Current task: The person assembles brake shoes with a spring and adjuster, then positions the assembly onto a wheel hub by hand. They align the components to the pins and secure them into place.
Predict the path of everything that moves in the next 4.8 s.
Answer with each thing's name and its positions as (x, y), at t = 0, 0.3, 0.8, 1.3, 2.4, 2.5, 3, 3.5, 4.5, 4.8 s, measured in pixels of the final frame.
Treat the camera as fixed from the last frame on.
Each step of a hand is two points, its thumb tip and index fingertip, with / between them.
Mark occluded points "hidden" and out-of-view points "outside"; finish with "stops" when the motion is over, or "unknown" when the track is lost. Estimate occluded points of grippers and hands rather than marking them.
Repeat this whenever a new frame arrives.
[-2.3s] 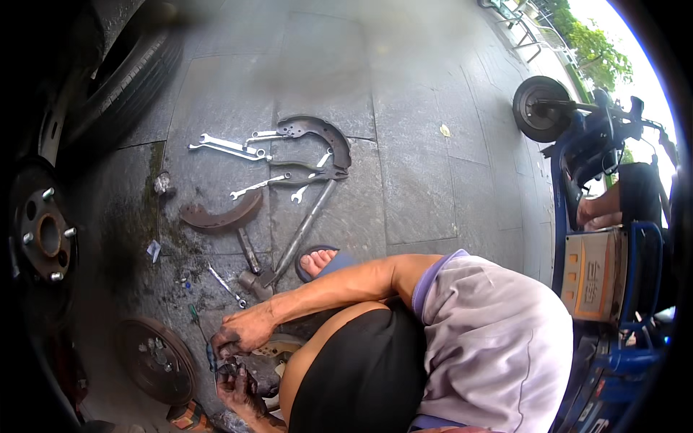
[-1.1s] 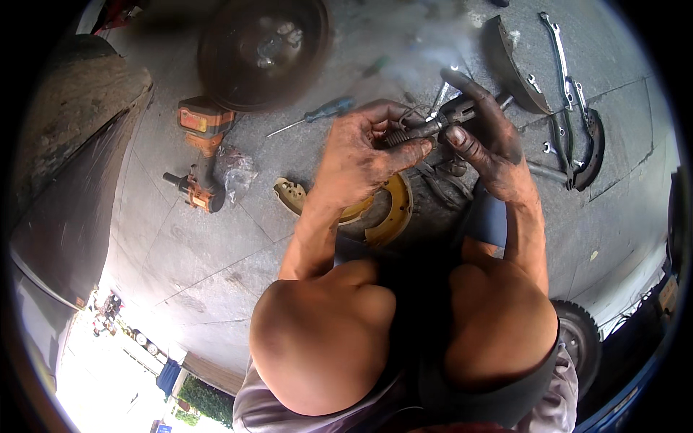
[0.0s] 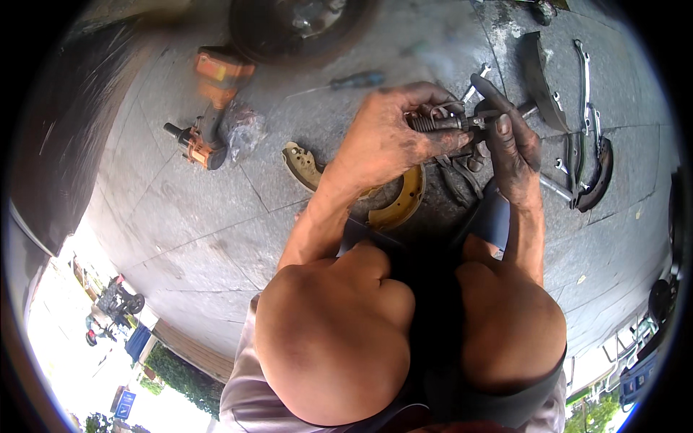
metal brake adjuster with coil spring: (453, 123) (450, 125) (446, 129) (445, 130) (443, 134) (442, 133) (439, 134) (440, 135) stops
left hand: (463, 148)/(453, 113) (462, 150)/(452, 123) (458, 151)/(447, 119) (457, 149)/(444, 122) (456, 152)/(442, 121) (455, 158)/(440, 126) (453, 164)/(439, 128) (447, 166)/(435, 133) (450, 156)/(437, 133) (448, 156)/(437, 131)
right hand: (493, 121)/(477, 88) (485, 127)/(475, 98) (484, 130)/(472, 100) (481, 128)/(465, 103) (478, 128)/(459, 98) (477, 129)/(458, 99) (478, 132)/(456, 100) (478, 136)/(453, 105) (472, 134)/(451, 106) (473, 135)/(451, 107)

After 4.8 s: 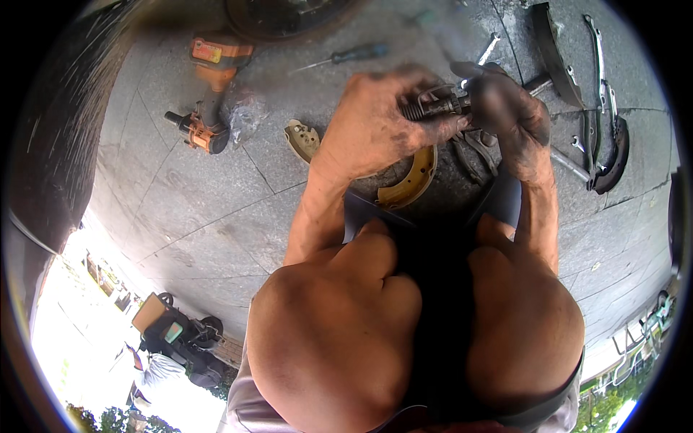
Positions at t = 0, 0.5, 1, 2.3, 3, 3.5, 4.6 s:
right hand: (485, 100)/(459, 70) (481, 103)/(454, 74) (480, 100)/(453, 73) (482, 110)/(473, 86) (488, 96)/(474, 78) (474, 114)/(470, 86) (469, 109)/(472, 115)

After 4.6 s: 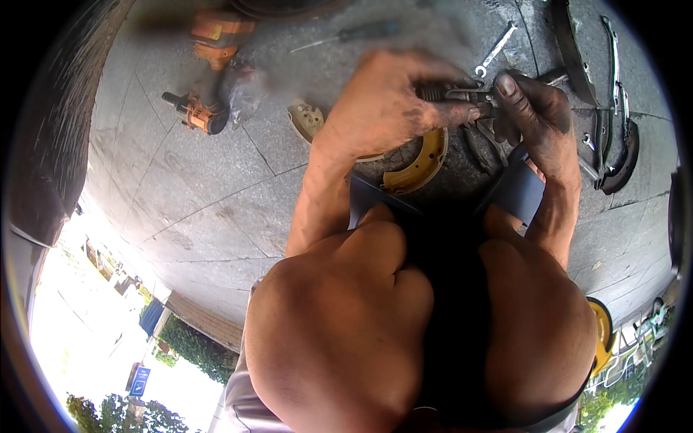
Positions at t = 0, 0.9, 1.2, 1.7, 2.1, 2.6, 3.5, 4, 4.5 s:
right hand: (487, 96)/(489, 102) (498, 101)/(494, 79) (499, 108)/(493, 84) (498, 98)/(493, 89) (498, 81)/(491, 103) (501, 111)/(498, 78) (500, 113)/(496, 82) (496, 104)/(492, 85) (501, 100)/(496, 83)

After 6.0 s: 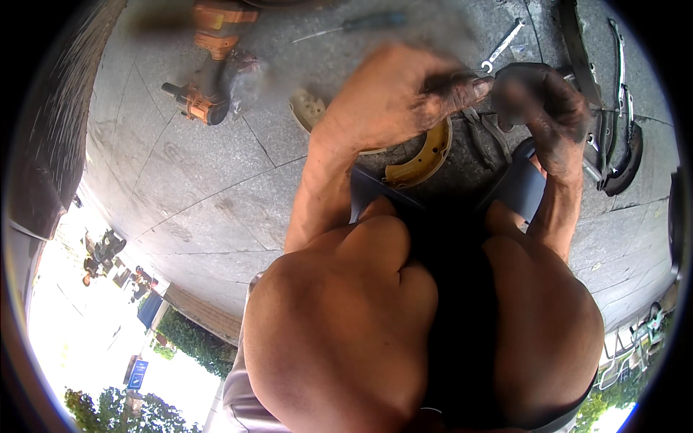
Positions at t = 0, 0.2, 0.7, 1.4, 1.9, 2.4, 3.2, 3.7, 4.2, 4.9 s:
left hand: (481, 121)/(466, 89) (485, 109)/(467, 74) (479, 107)/(468, 69) (481, 108)/(474, 80) (482, 105)/(466, 71) (481, 106)/(470, 70) (480, 94)/(466, 75) (478, 99)/(467, 76) (481, 100)/(463, 77) (476, 106)/(464, 79)

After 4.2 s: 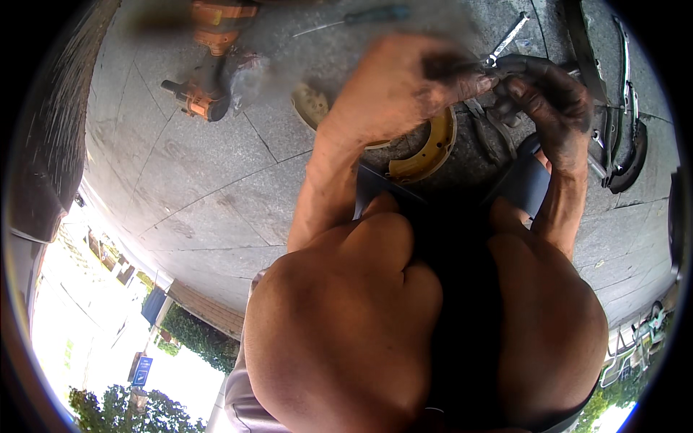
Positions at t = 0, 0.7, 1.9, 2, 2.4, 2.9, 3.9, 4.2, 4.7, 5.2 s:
left hand: (488, 93)/(469, 70) (483, 100)/(470, 72) (486, 106)/(471, 67) (485, 110)/(468, 75) (494, 107)/(468, 63) (483, 106)/(471, 68) (488, 107)/(470, 88) (485, 102)/(465, 86) (484, 104)/(467, 87) (480, 95)/(463, 79)
right hand: (511, 89)/(508, 64) (511, 91)/(509, 66) (515, 90)/(511, 67) (515, 90)/(511, 68) (513, 90)/(510, 68) (507, 90)/(502, 69) (506, 87)/(501, 71) (505, 88)/(498, 72) (504, 88)/(497, 70) (502, 87)/(494, 67)

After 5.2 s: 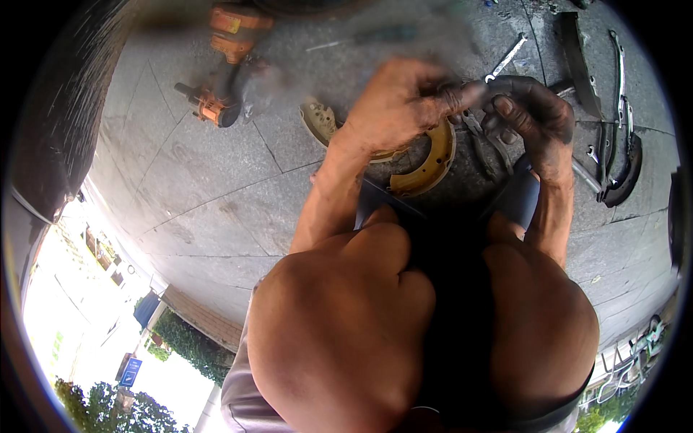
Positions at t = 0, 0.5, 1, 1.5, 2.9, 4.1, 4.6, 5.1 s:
metal brake adjuster with coil spring: (468, 91) (445, 100) (447, 108) (441, 97) (453, 107) (448, 117) stops
left hand: (475, 113)/(460, 99) (453, 123)/(445, 105) (452, 132)/(442, 111) (450, 115)/(439, 104) (446, 129)/(439, 108) (440, 141)/(438, 113) stops
right hand: (496, 106)/(489, 88) (479, 108)/(470, 92) (474, 116)/(467, 100) (469, 103)/(461, 89) (468, 98)/(472, 100) (469, 119)/(466, 98) (471, 120)/(471, 103) (473, 122)/(469, 98)

